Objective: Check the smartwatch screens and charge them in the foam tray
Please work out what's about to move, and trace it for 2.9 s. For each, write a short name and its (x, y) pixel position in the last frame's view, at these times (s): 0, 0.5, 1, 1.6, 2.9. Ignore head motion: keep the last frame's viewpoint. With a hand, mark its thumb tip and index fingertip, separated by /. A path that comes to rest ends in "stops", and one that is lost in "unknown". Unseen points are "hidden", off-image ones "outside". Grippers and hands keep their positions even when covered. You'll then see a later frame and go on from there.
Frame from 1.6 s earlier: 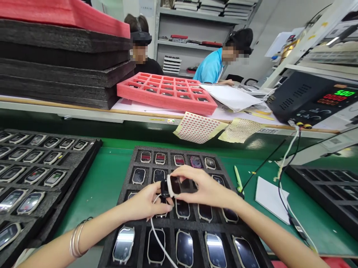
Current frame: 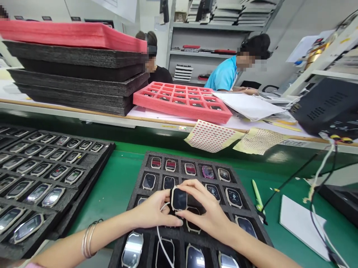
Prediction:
silver smartwatch: (179, 199) (174, 200) (175, 203) (175, 206) (176, 208)
left hand: (184, 225)/(186, 200) (183, 207)/(182, 205) (182, 211)/(180, 212) (181, 215)/(181, 214) (182, 220)/(179, 217)
right hand: (180, 210)/(177, 189) (177, 207)/(171, 191) (178, 213)/(172, 193) (176, 219)/(172, 196) (177, 223)/(175, 197)

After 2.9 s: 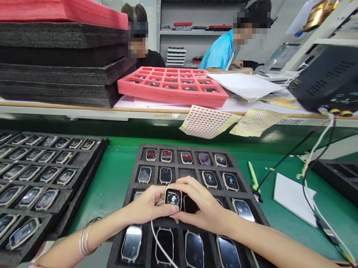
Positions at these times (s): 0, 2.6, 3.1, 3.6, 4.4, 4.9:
silver smartwatch: (173, 199) hidden hidden hidden (188, 174) (188, 174)
silver smartwatch: (165, 175) hidden hidden (150, 182) (152, 190) (153, 190)

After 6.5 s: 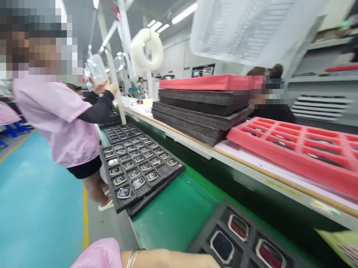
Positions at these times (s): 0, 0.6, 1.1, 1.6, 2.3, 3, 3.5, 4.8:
black charging dock with white cable: hidden hidden hidden hidden outside outside (207, 266) hidden
silver smartwatch: (222, 246) (222, 246) (222, 246) (222, 246) (222, 246) (217, 236) (222, 232) outside

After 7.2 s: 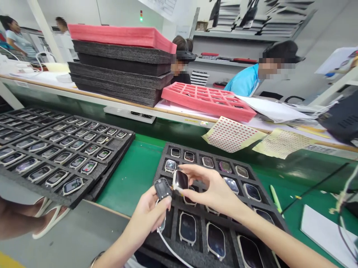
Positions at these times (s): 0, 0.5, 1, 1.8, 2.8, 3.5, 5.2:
black charging dock with white cable: (163, 189) (155, 192) (158, 203) (159, 209) (171, 195) hidden (166, 205)
silver smartwatch: (181, 180) (179, 191) (180, 209) (181, 225) (190, 188) (181, 203) (191, 191)
left hand: (173, 194)/(173, 195) (170, 198)/(163, 189) (179, 213)/(164, 201) (179, 226)/(158, 202) (183, 219)/(181, 198) (189, 223)/(189, 202) (181, 201)/(180, 196)
right hand: (183, 190)/(178, 168) (181, 192)/(173, 188) (187, 214)/(172, 207) (194, 246)/(173, 213) (196, 197)/(184, 178) (190, 212)/(175, 196) unknown

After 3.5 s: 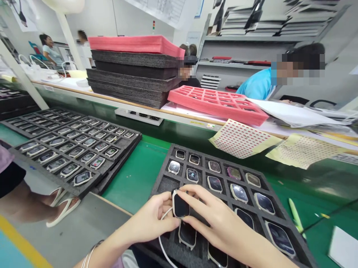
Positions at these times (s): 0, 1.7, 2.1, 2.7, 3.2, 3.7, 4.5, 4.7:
black charging dock with white cable: hidden (164, 203) (173, 197) (170, 197) (167, 195) (168, 202) (171, 213) (177, 203)
silver smartwatch: (180, 204) (191, 193) (192, 190) (195, 184) (192, 189) (189, 214) (187, 247) (195, 200)
left hand: (187, 224)/(189, 204) (179, 201)/(180, 197) (185, 206)/(181, 195) (187, 192)/(185, 200) (187, 191)/(182, 196) (185, 211)/(182, 216) (192, 239)/(183, 217) (193, 202)/(187, 201)

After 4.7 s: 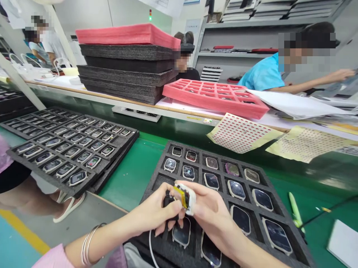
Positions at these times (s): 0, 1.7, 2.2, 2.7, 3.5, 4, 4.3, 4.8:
black charging dock with white cable: (169, 201) hidden (163, 203) (162, 205) hidden hidden hidden hidden
silver smartwatch: (186, 198) hidden (169, 203) (166, 204) (169, 204) (170, 205) (170, 204) (167, 209)

